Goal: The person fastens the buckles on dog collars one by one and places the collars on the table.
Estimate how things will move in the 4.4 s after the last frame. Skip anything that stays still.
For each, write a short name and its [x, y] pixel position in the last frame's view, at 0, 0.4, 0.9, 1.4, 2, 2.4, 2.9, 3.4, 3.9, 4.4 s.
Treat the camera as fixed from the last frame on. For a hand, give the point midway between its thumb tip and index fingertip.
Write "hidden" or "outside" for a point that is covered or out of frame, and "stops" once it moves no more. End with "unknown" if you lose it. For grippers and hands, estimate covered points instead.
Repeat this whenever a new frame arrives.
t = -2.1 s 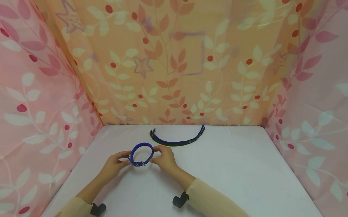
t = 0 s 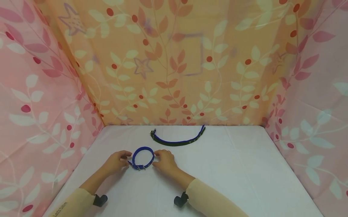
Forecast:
left hand: [129, 160] [131, 153] [142, 145] [146, 139] [148, 134] [150, 135] [152, 135] [151, 137] [146, 143] [141, 135]
right hand: [152, 159] [156, 157] [169, 151] [185, 141] [201, 134] [203, 132] [202, 131] [202, 132] [206, 138] [208, 134]

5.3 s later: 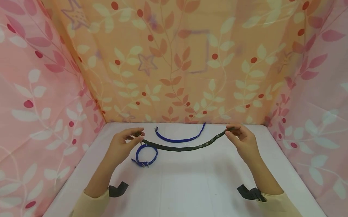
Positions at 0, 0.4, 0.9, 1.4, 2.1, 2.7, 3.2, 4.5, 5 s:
dark green dog collar: [182, 149] [187, 161] [196, 185] [196, 183] [195, 179] [195, 179] [194, 174] [193, 174] [194, 170]
left hand: [142, 134] [150, 141] [173, 159] [182, 168] [187, 171] [190, 170] [187, 166] [185, 160] [191, 165]
right hand: [226, 131] [226, 136] [208, 156] [197, 169] [194, 172] [192, 175] [192, 171] [190, 167] [199, 158]

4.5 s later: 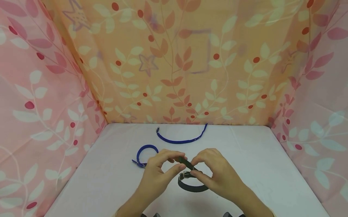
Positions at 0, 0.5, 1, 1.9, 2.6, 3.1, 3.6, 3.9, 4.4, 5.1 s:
dark green dog collar: [193, 177] [194, 172] [186, 168] [184, 171] [185, 171] [190, 167] [189, 168] [191, 166] [189, 167] [185, 167]
left hand: [185, 162] [191, 167] [186, 164] [188, 169] [186, 167] [180, 160] [175, 155] [185, 161] [187, 165] [188, 167]
right hand: [190, 170] [199, 161] [202, 158] [195, 170] [191, 166] [194, 165] [196, 164] [199, 162] [197, 163] [194, 163]

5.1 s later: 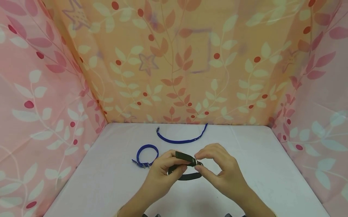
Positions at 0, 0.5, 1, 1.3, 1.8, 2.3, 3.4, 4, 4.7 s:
dark green dog collar: [185, 167] [185, 168] [186, 170] [187, 172] [187, 171] [183, 169] [181, 171] [182, 172] [180, 162]
left hand: [188, 167] [191, 169] [188, 162] [190, 164] [189, 168] [187, 165] [186, 166] [188, 168] [174, 157]
right hand: [195, 164] [194, 164] [193, 165] [192, 168] [196, 165] [195, 164] [195, 167] [193, 171] [197, 162]

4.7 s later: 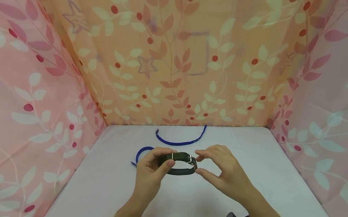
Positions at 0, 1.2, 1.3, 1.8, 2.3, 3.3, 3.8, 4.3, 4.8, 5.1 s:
dark green dog collar: [178, 163] [187, 158] [187, 158] [189, 155] [189, 155] [193, 153] [192, 149] [189, 146] [185, 142] [182, 145]
left hand: [173, 158] [170, 155] [170, 155] [175, 152] [176, 153] [175, 153] [173, 152] [172, 150] [170, 144] [170, 148]
right hand: [195, 163] [203, 159] [204, 159] [206, 158] [205, 160] [210, 157] [211, 151] [207, 148] [197, 144] [193, 147]

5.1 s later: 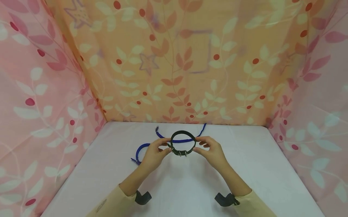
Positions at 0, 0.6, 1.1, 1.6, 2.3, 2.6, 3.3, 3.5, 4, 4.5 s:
dark green dog collar: [183, 143] [182, 150] [183, 155] stops
left hand: [171, 145] [172, 151] [172, 156] [172, 158] [173, 159] [171, 150] [158, 132] [157, 130] [155, 129] [157, 133]
right hand: [194, 145] [192, 153] [192, 157] [193, 158] [195, 155] [197, 150] [200, 135] [201, 131] [204, 126] [202, 130]

